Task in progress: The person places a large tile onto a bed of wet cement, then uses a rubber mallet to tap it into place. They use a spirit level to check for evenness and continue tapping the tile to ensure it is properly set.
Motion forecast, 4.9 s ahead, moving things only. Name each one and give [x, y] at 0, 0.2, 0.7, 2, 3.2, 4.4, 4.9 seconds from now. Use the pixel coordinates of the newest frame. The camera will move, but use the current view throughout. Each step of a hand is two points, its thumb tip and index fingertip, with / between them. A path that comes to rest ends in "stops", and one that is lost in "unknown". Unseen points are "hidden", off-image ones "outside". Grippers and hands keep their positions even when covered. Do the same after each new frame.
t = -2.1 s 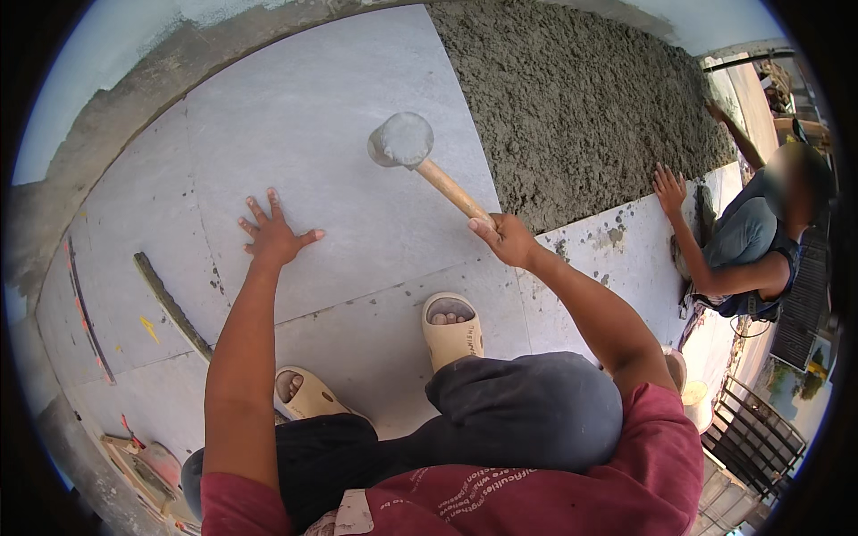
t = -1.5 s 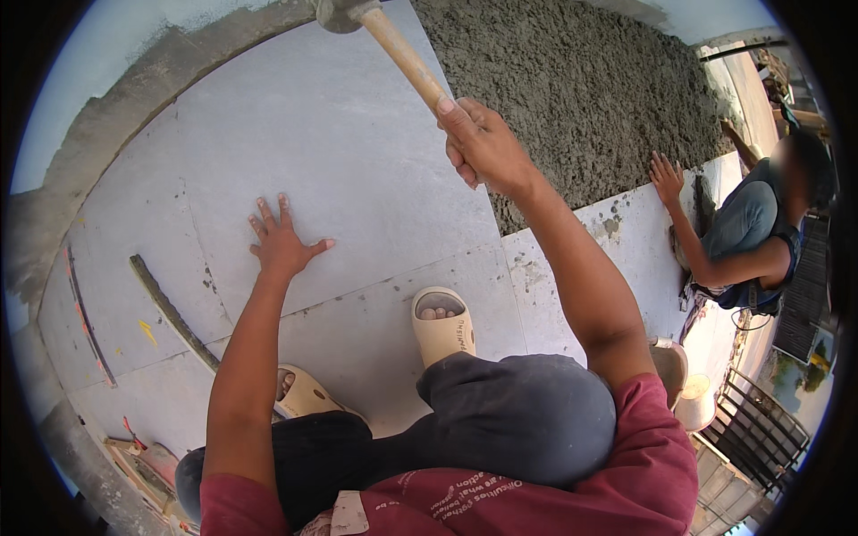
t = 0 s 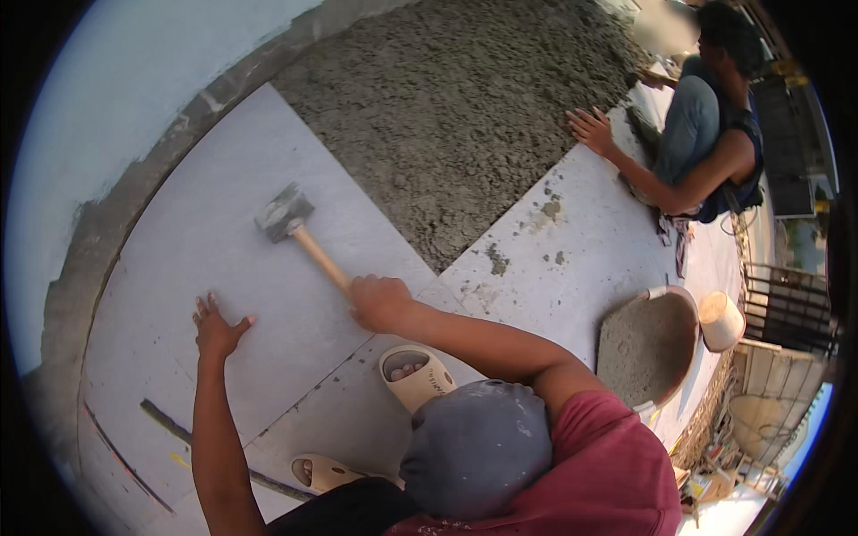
left hand: [244, 326]/[201, 297] [263, 334]/[212, 304] [282, 322]/[230, 296] outside unknown
right hand: [358, 314]/[365, 295] [316, 302]/[312, 277] [235, 281]/[216, 263] [148, 343]/[145, 335] outside outside/[198, 534] outside

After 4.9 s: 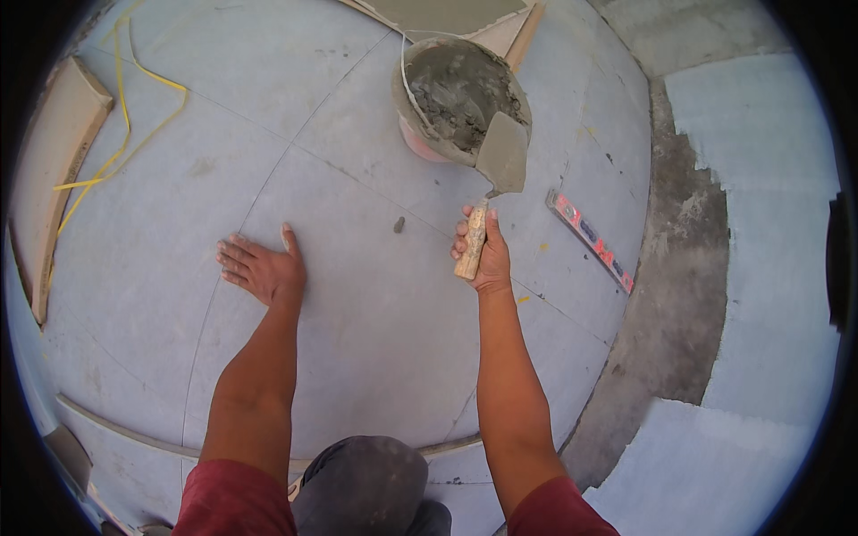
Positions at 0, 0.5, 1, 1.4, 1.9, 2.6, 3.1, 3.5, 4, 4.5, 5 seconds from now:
steel trowel with wooden handle: [492, 190] [545, 475] outside outside outside outside outside outside outside outside outside
right hand: [497, 210]/[465, 209] [527, 489]/[524, 483] outside outside outside outside outside outside outside outside outside

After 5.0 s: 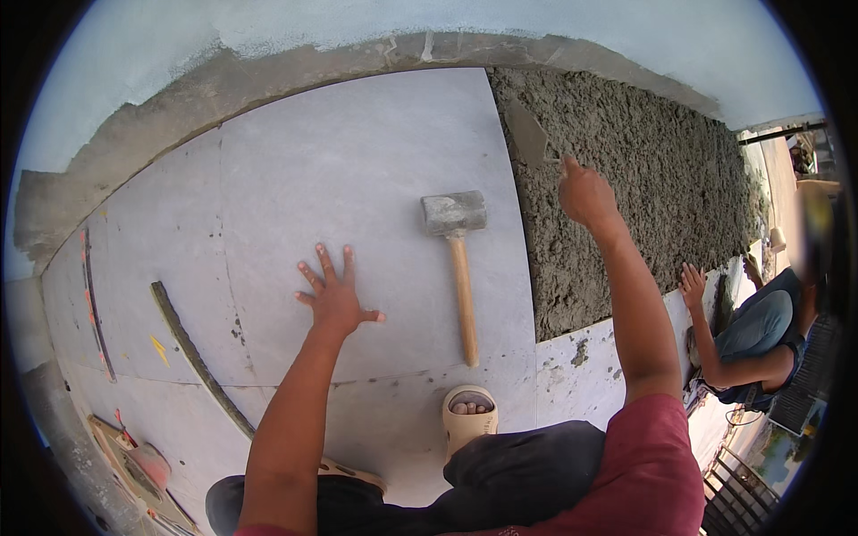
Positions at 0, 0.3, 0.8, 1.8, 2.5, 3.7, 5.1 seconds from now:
rubber mallet with wooden handle: [459, 253] [459, 253] [459, 253] [459, 253] [459, 254] [521, 277] [326, 82]
steel trowel with wooden handle: [542, 151] [565, 213] [552, 296] [591, 310] [628, 310] stops
left hand: [382, 321]/[343, 249] [380, 318]/[342, 243] [379, 314]/[343, 251] [373, 313]/[339, 250] [380, 317]/[344, 255] [404, 323]/[355, 251] [345, 290]/[294, 226]
right hand: [569, 184]/[570, 160] [576, 250]/[583, 224] [565, 325]/[571, 298] [583, 341]/[600, 318] [462, 334]/[481, 315] [511, 310]/[508, 310] [375, 179]/[391, 192]

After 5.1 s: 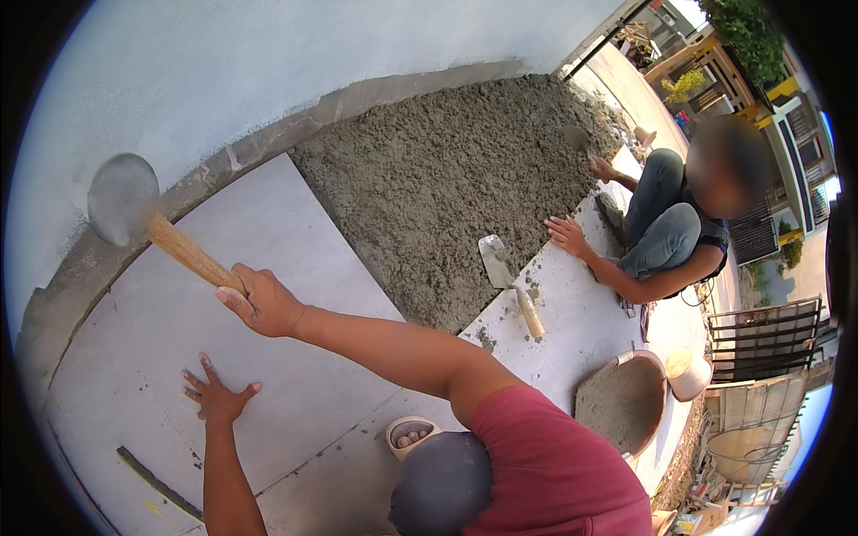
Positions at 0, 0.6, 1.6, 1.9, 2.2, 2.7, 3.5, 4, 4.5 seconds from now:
rubber mallet with wooden handle: [161, 230] [162, 263] [362, 279] [398, 224] [371, 267] [265, 208] [167, 245] [345, 287] [269, 200]
left hand: [261, 392]/[197, 357] [263, 389]/[198, 359] [340, 376]/[281, 335] [332, 379]/[271, 341] [326, 376]/[266, 340] [271, 407]/[205, 387] [277, 398]/[212, 377] [326, 407]/[255, 400] [324, 412]/[250, 407]
right hand: [218, 292]/[240, 296] [212, 300]/[239, 314] [400, 323]/[410, 334] [416, 318]/[420, 341] [423, 340]/[433, 361] [323, 324]/[336, 337] [201, 295]/[234, 304] [359, 335]/[380, 336] [287, 286]/[302, 291]

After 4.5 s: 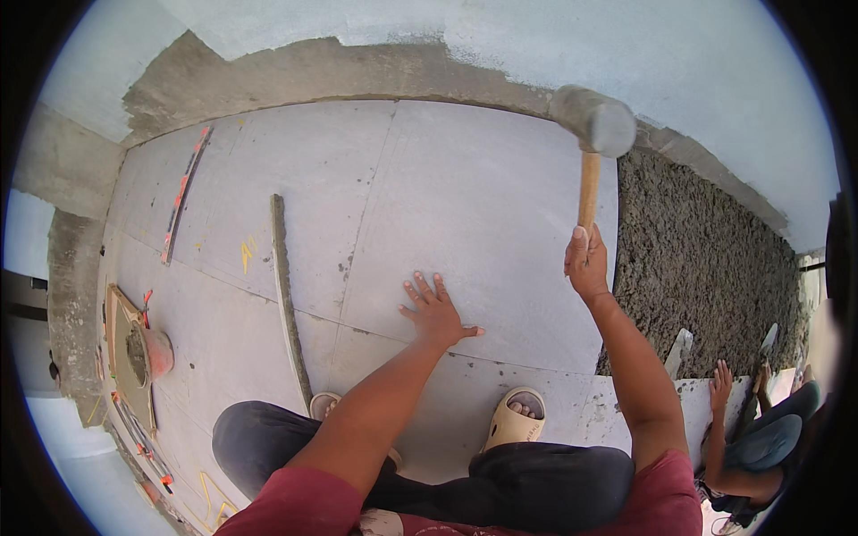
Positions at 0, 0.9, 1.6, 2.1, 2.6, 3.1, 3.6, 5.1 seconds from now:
rubber mallet with wooden handle: [591, 161] [578, 178] [557, 183] [542, 183] [508, 144] [563, 177] [605, 162] [488, 94]
left hand: [482, 332]/[431, 276] [470, 300]/[439, 236] [455, 229]/[448, 164] [461, 225]/[448, 160] [467, 228]/[447, 161] [484, 216]/[444, 161] [477, 216]/[439, 160] [438, 211]/[393, 168]
right hand: [579, 225]/[575, 239] [590, 230]/[573, 261] [567, 228]/[564, 265] [546, 225]/[545, 252] [523, 188]/[530, 210] [562, 221]/[559, 247] [588, 223]/[582, 251] [495, 160]/[500, 193]

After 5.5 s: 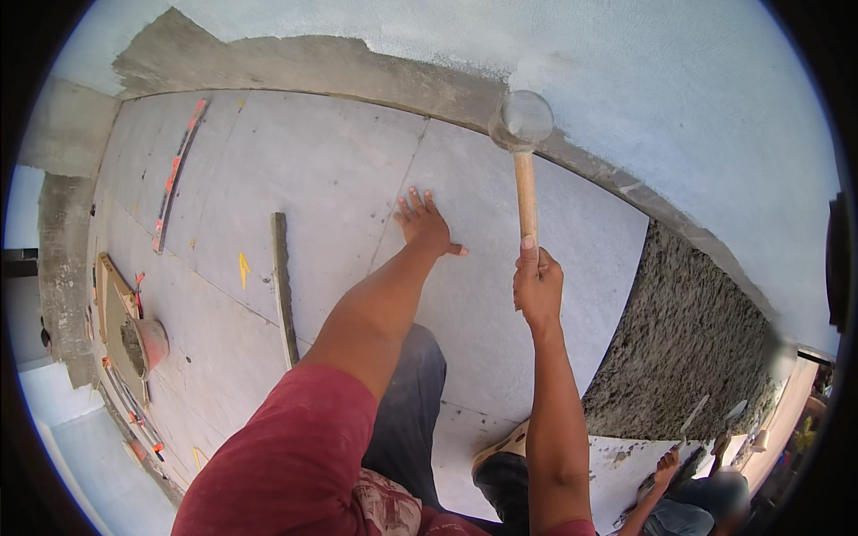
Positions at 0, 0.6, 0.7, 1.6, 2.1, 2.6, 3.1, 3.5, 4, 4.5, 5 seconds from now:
rubber mallet with wooden handle: [523, 161] [589, 301] [563, 278] [595, 265] [625, 236] [629, 199] [659, 186] [583, 216] [495, 225] [502, 199] [525, 190]
left hand: [465, 255]/[425, 193] [460, 251]/[421, 190] [459, 251]/[424, 189] [436, 230]/[413, 171] [493, 293]/[495, 219] [495, 294]/[494, 221] [503, 296]/[507, 224] [515, 356]/[509, 289] [515, 355]/[507, 286] [517, 354]/[507, 285] [509, 353]/[498, 285]
right hand: [524, 246]/[520, 276] [554, 319]/[540, 323] [544, 325]/[532, 338] [561, 313]/[548, 330] [588, 300]/[571, 320] [595, 279]/[579, 299] [644, 278]/[618, 306] [569, 283]/[559, 286] [523, 268]/[527, 275] [534, 263]/[540, 269] [553, 276]/[555, 290]

